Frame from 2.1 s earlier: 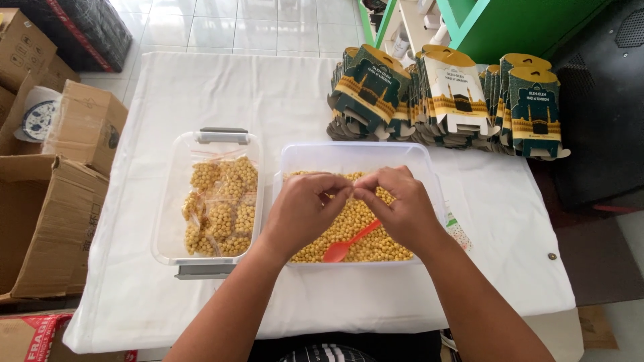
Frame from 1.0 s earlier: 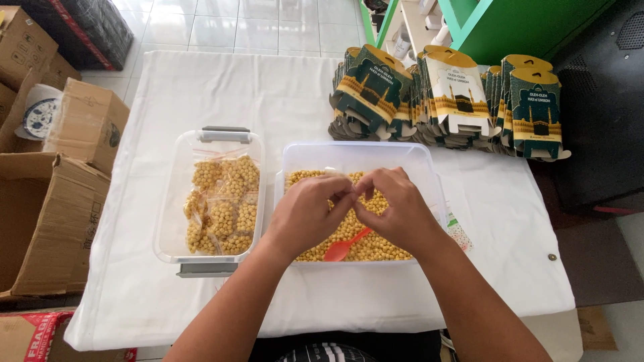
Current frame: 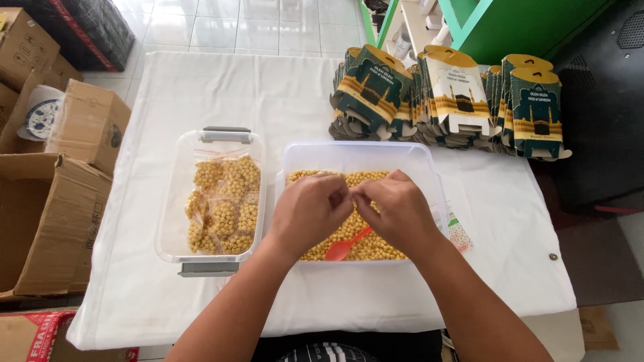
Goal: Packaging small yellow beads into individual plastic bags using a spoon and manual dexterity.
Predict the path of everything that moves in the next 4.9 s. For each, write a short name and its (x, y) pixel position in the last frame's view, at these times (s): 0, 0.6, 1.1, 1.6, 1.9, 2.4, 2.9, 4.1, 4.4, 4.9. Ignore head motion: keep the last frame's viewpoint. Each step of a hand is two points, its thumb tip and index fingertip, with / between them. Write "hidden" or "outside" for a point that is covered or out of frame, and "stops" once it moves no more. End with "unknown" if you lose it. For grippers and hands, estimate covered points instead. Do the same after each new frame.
red plastic spoon: (348, 243) (348, 243) (348, 243) (348, 243) (348, 243) (348, 243) (348, 243) (336, 210) (386, 180) (374, 179)
small clear zip bag: (352, 193) (352, 196) (356, 196) (362, 195) (360, 198) (357, 200) (338, 182) (324, 179) (329, 182) (340, 193)
left hand: (350, 199)/(342, 205) (349, 202)/(341, 209) (353, 207)/(347, 215) (361, 214)/(371, 180) (358, 210)/(364, 190) (364, 212)/(364, 189) (355, 183)/(341, 172) (344, 183)/(333, 163) (346, 184)/(335, 164) (349, 202)/(344, 179)
right hand: (351, 196)/(357, 200) (356, 195)/(361, 203) (360, 192)/(367, 200) (358, 190)/(367, 197) (355, 191)/(367, 202) (359, 193)/(370, 198) (367, 227)/(360, 220) (353, 206)/(350, 209) (414, 174)/(407, 184) (397, 166)/(398, 173)

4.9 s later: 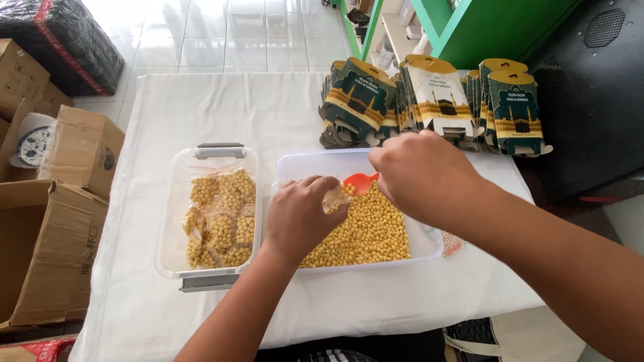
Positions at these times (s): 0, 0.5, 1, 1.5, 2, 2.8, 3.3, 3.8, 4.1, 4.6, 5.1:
red plastic spoon: (365, 181) (351, 213) (344, 234) (380, 177) (366, 167) (331, 240) (388, 186) (374, 179) (359, 235) (344, 238) (344, 238)
left hand: (344, 206)/(337, 184) (345, 203)/(334, 183) (344, 204)/(334, 182) (343, 205)/(334, 185) (341, 204)/(332, 184) (345, 200)/(329, 181) (344, 206)/(333, 188) (344, 208)/(331, 190) (347, 202)/(329, 188) (353, 199)/(331, 191) (335, 186)/(335, 183)
right hand: (387, 168)/(388, 174) (368, 198)/(364, 202) (357, 225)/(359, 224) (397, 168)/(402, 177) (381, 160)/(387, 165) (344, 236)/(349, 236) (400, 178)/(404, 185) (387, 166)/(396, 175) (375, 229)/(373, 229) (340, 199)/(349, 211) (347, 186)/(352, 189)

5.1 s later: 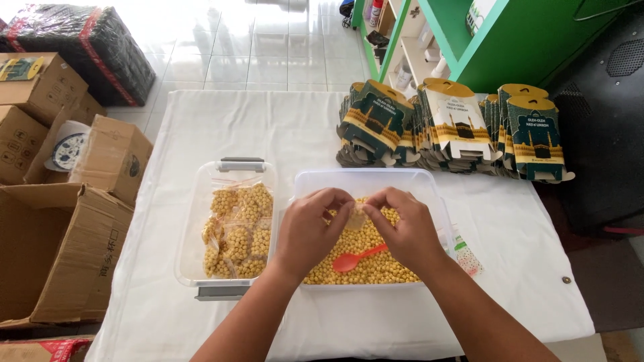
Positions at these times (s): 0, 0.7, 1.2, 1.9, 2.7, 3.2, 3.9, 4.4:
small clear zip bag: (355, 214) (360, 213) (362, 217) (362, 221) (358, 218) (230, 237) (230, 237) hidden
left hand: (350, 207)/(350, 203) (351, 206)/(351, 205) (356, 210)/(355, 208) (357, 215)/(358, 214) (353, 206)/(351, 203) (238, 211)/(226, 181) (257, 347)/(258, 341) (265, 302)/(249, 295)
right hand: (363, 207)/(367, 209) (373, 205)/(375, 207) (368, 209)/(370, 210) (361, 214)/(364, 215) (364, 207)/(367, 208) (349, 220)/(357, 215) (354, 228)/(364, 226) (345, 237)/(355, 228)

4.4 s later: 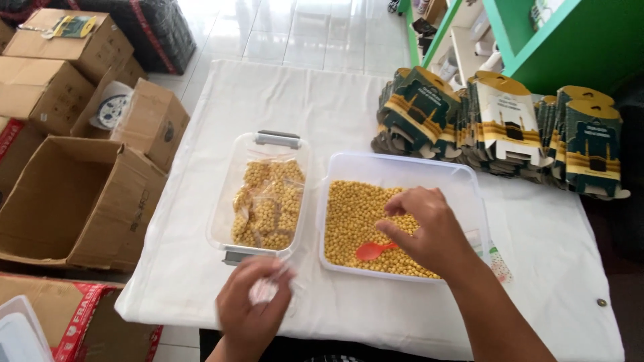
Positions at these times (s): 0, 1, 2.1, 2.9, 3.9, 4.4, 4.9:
small clear zip bag: (267, 287) (388, 178) (404, 179) (401, 192) (398, 196) (396, 206) (402, 209)
left hand: (291, 276)/(277, 267) (391, 189)/(376, 161) (400, 197)/(397, 193) (401, 196)/(401, 196) (395, 204)/(391, 206) (396, 217)/(390, 218) (394, 216)/(412, 197)
right hand: (377, 224)/(387, 217) (407, 197)/(408, 192) (406, 200)/(425, 177) (401, 203)/(418, 181) (403, 199)/(404, 205) (395, 208)/(397, 211) (402, 202)/(405, 216)

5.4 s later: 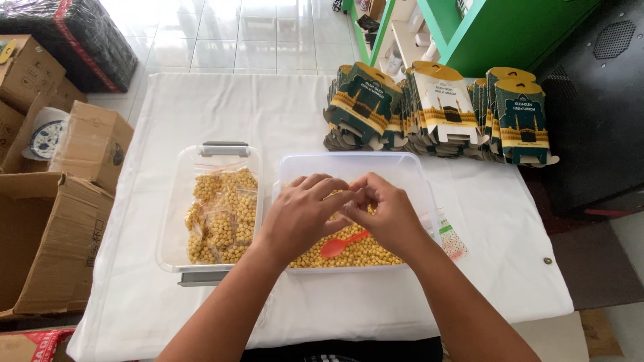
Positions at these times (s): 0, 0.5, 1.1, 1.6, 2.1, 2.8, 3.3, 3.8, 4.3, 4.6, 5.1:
red plastic spoon: (344, 242) (344, 242) (343, 244) (323, 215) (341, 243) (356, 187) (359, 210) (356, 237) (383, 187) (360, 185) (365, 192)
small clear zip bag: (351, 203) (350, 206) (332, 208) (327, 202) (328, 204) (328, 206) (323, 199) (326, 198) (330, 204) (329, 205) (325, 199)
left hand: (343, 221)/(352, 197) (350, 219)/(349, 204) (347, 213)/(343, 197) (341, 208)/(337, 195) (343, 209)/(337, 194) (341, 212)/(331, 197) (337, 205)/(327, 194) (338, 204)/(328, 193) (338, 211)/(333, 198) (339, 212)/(332, 201) (338, 206)/(325, 198)
right hand: (343, 209)/(347, 199) (342, 210)/(349, 196) (358, 243)/(359, 236) (342, 213)/(350, 216) (356, 230)/(350, 233) (371, 177)/(379, 181) (370, 202)/(372, 196) (366, 227)/(367, 231) (399, 174)/(398, 181) (373, 173)/(384, 179) (383, 184)/(387, 183)

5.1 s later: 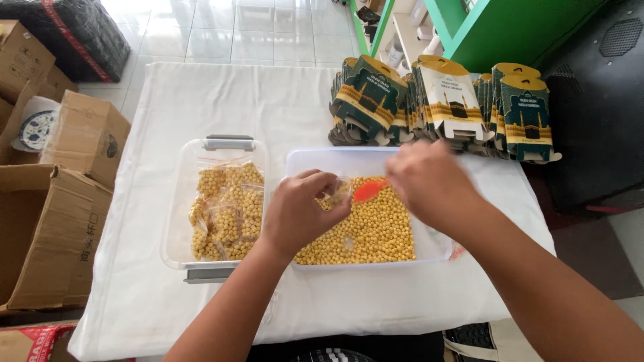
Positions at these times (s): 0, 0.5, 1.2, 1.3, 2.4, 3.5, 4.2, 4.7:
red plastic spoon: (374, 187) (373, 241) (389, 176) (382, 176) (356, 240) stops
left hand: (349, 201)/(335, 193) (348, 200)/(339, 188) (351, 207)/(342, 189) (350, 207)/(342, 187) (348, 186)/(334, 185) (340, 182)/(342, 184) (338, 179)/(338, 182) (334, 176)/(334, 179)
right hand: (392, 179)/(397, 178) (382, 232)/(385, 235) (407, 162)/(409, 166) (397, 163)/(402, 170) (328, 201)/(343, 199) (349, 186)/(350, 185) (353, 182)/(357, 183) (352, 179)/(358, 182)

